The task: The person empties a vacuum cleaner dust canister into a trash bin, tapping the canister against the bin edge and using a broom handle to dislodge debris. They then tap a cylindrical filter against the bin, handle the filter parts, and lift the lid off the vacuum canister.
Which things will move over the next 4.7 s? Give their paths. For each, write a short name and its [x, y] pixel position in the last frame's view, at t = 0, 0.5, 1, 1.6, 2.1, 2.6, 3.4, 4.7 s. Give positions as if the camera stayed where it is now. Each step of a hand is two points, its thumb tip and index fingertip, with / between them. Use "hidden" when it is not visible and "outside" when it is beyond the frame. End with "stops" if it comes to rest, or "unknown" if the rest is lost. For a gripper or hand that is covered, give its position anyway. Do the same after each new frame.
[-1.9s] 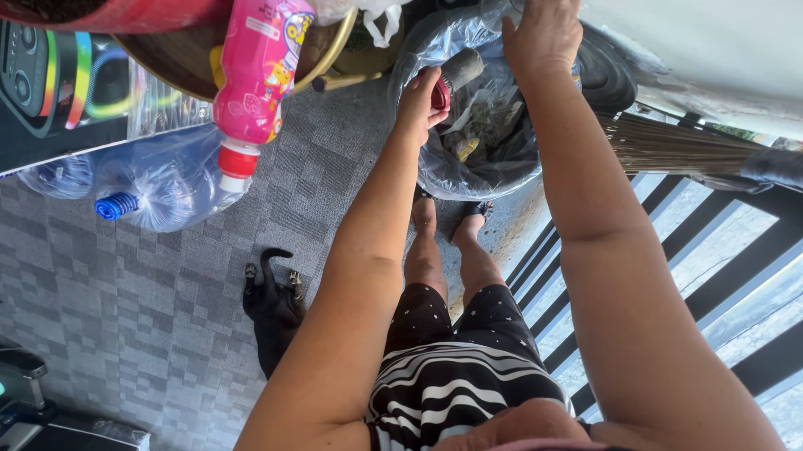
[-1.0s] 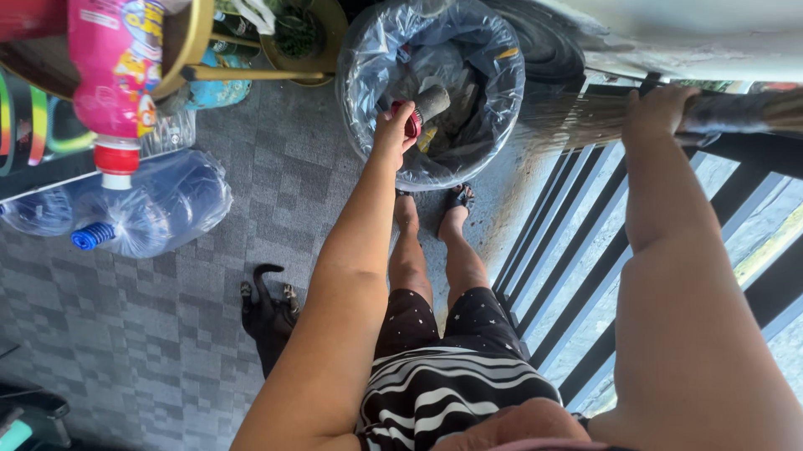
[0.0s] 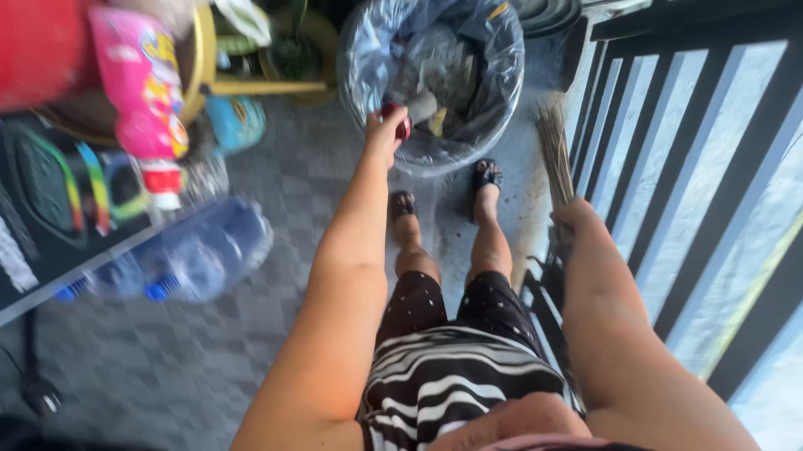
cylindrical grey filter with red cap: [413, 111] [428, 113] [388, 83] [387, 103] [390, 103] [385, 83] [367, 65] [369, 76]
stick broom: [562, 200] [548, 250] [499, 220] [506, 213] [469, 219] [487, 221] [476, 221] [475, 214]
left hand: [407, 104]/[387, 102] [425, 110]/[407, 107] [400, 96]/[377, 49] [385, 125]/[385, 84] [394, 123]/[384, 82] [375, 71]/[367, 75] [343, 55]/[363, 76] [351, 59]/[350, 82]
right hand: [544, 213]/[562, 204] [530, 285]/[550, 270] [520, 296]/[536, 282] [510, 292]/[526, 276] [491, 299]/[506, 283] [485, 296]/[501, 284] [487, 302]/[502, 287] [500, 302]/[515, 284]

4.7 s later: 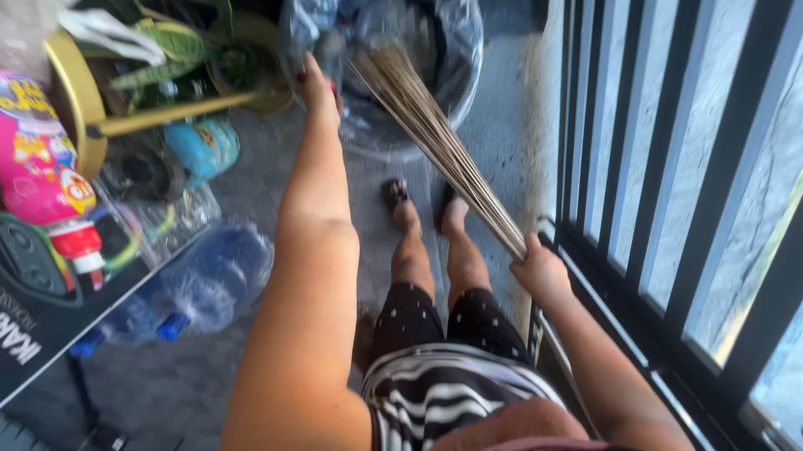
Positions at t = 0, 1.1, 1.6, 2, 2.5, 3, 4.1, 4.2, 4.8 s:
cylindrical grey filter with red cap: [327, 60] [330, 68] [327, 52] [331, 70] [326, 56] [337, 59] [358, 83] [358, 88] [340, 83]
stick broom: [467, 179] [452, 165] [455, 168] [450, 166] [461, 164] [483, 157] [491, 160] [485, 158] [456, 165]
left hand: [303, 47]/[311, 72] [307, 43]/[323, 63] [299, 50]/[332, 61] [298, 43]/[333, 68] [304, 47]/[307, 63] [336, 62]/[308, 50] [347, 100]/[359, 85] [347, 100]/[359, 86] [311, 62]/[340, 75]
right hand: [512, 266]/[525, 244] [503, 254]/[515, 237] [505, 256]/[518, 239] [502, 250]/[516, 236] [506, 252]/[522, 234] [524, 252]/[539, 233] [522, 244]/[537, 223] [522, 244]/[536, 220] [507, 246]/[521, 223]

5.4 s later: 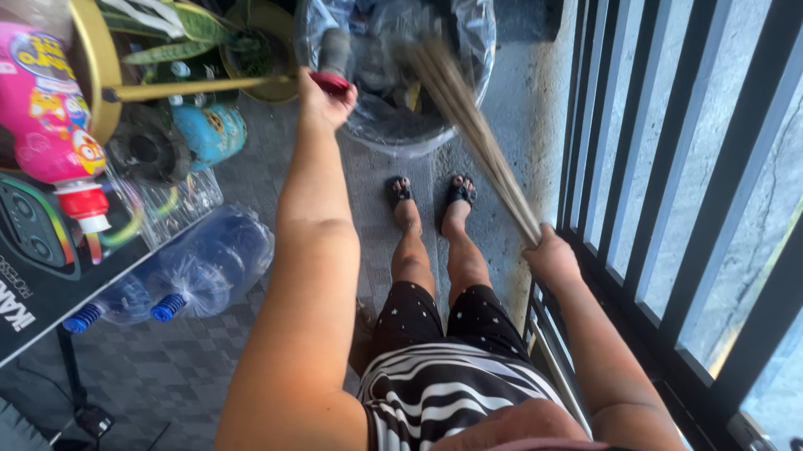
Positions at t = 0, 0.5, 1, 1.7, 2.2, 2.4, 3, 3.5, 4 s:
cylindrical grey filter with red cap: [333, 60] [350, 65] [367, 77] [371, 90] [350, 58] [340, 42] [349, 42] [342, 35] [327, 21]
stick broom: [496, 172] [479, 162] [480, 168] [471, 175] [493, 170] [503, 155] [486, 147] [492, 164] [485, 168]
left hand: [306, 57]/[339, 70] [378, 68]/[325, 35] [347, 52]/[344, 50] [371, 67]/[351, 71] [370, 73]/[332, 36] [357, 68]/[320, 23] [367, 66]/[329, 22] [360, 63]/[321, 21] [337, 29]/[319, 22]

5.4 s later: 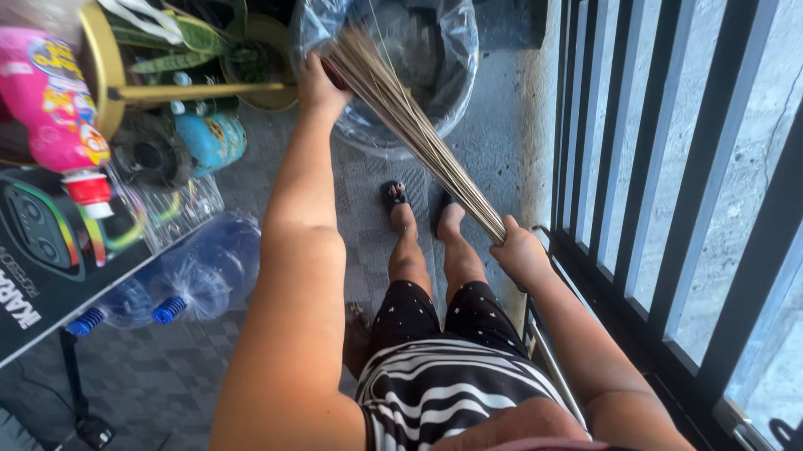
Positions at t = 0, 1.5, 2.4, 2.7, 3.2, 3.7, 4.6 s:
cylindrical grey filter with red cap: [339, 65] [309, 40] [309, 41] [316, 37] [306, 35] [315, 48] [311, 51]
stick broom: [445, 167] [457, 180] [447, 176] [453, 179] [450, 184] [455, 176] [456, 174]
left hand: [359, 85]/[320, 48] [319, 60]/[283, 16] [313, 65]/[283, 13] [319, 62]/[291, 16] [316, 55]/[276, 7] [300, 23]/[308, 45] [290, 13]/[303, 42]
right hand: [496, 249]/[508, 231] [487, 255]/[500, 238] [476, 261]/[489, 246] [474, 255]/[486, 240] [475, 266]/[488, 251] [473, 261]/[488, 244] [480, 261]/[494, 246]

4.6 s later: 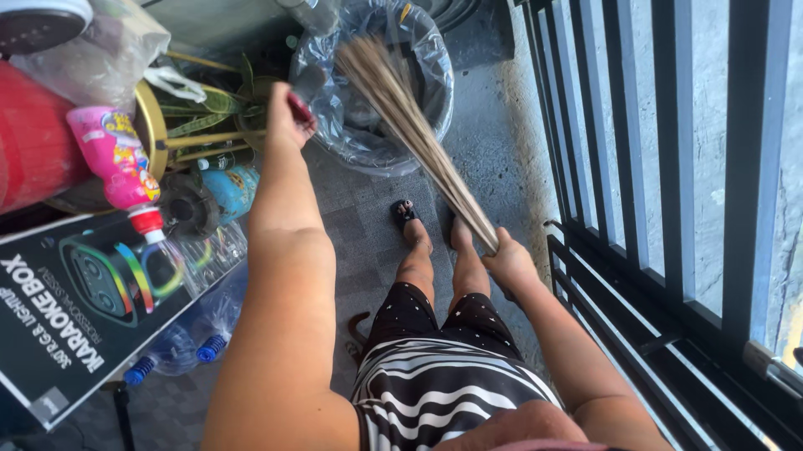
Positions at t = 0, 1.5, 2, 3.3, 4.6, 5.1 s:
cylindrical grey filter with red cap: [307, 100] [261, 74] [275, 107] [304, 59] [327, 115] [215, 255]
stick broom: [449, 182] [459, 162] [469, 129] [494, 185] [499, 181] [444, 195]
left hand: [287, 73]/[300, 94] [281, 87]/[260, 86] [256, 115]/[300, 107] [275, 52]/[309, 69] [345, 126]/[304, 94] [222, 250]/[224, 250]
right hand: [486, 257]/[497, 241] [506, 235]/[513, 214] [518, 226]/[533, 204] [532, 258]/[545, 235] [533, 249]/[542, 234] [503, 234]/[504, 212]

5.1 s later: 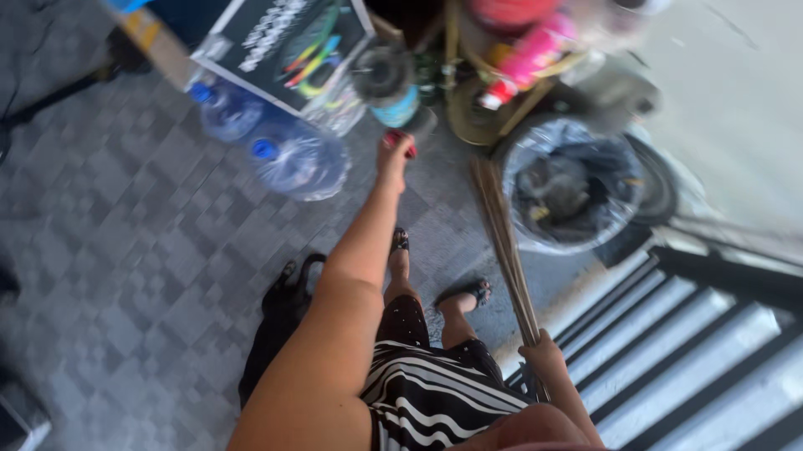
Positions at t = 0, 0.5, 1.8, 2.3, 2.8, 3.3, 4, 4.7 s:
cylindrical grey filter with red cap: [413, 130] outside outside hidden hidden hidden hidden hidden
stick broom: [516, 282] [448, 237] [470, 256] [531, 298] [539, 298] [548, 295] [538, 286] [535, 288]
translucent grey vacuum dust canister: [617, 103] [617, 103] [617, 103] [617, 103] [619, 104] [610, 109] [567, 122] [581, 121]
left hand: [411, 131]/[407, 131] [228, 20]/outside [340, 70]/[331, 26] [542, 166]/[556, 135] [636, 114]/[619, 66] [611, 97]/[594, 69] [577, 78]/[575, 84] [611, 78]/[589, 69]
right hand: [519, 347]/[532, 337] [463, 301]/[475, 288] [463, 320]/[483, 311] [492, 348]/[515, 347] [515, 360]/[528, 358] [525, 358]/[539, 352] [528, 369]/[544, 360] [512, 366]/[526, 360]

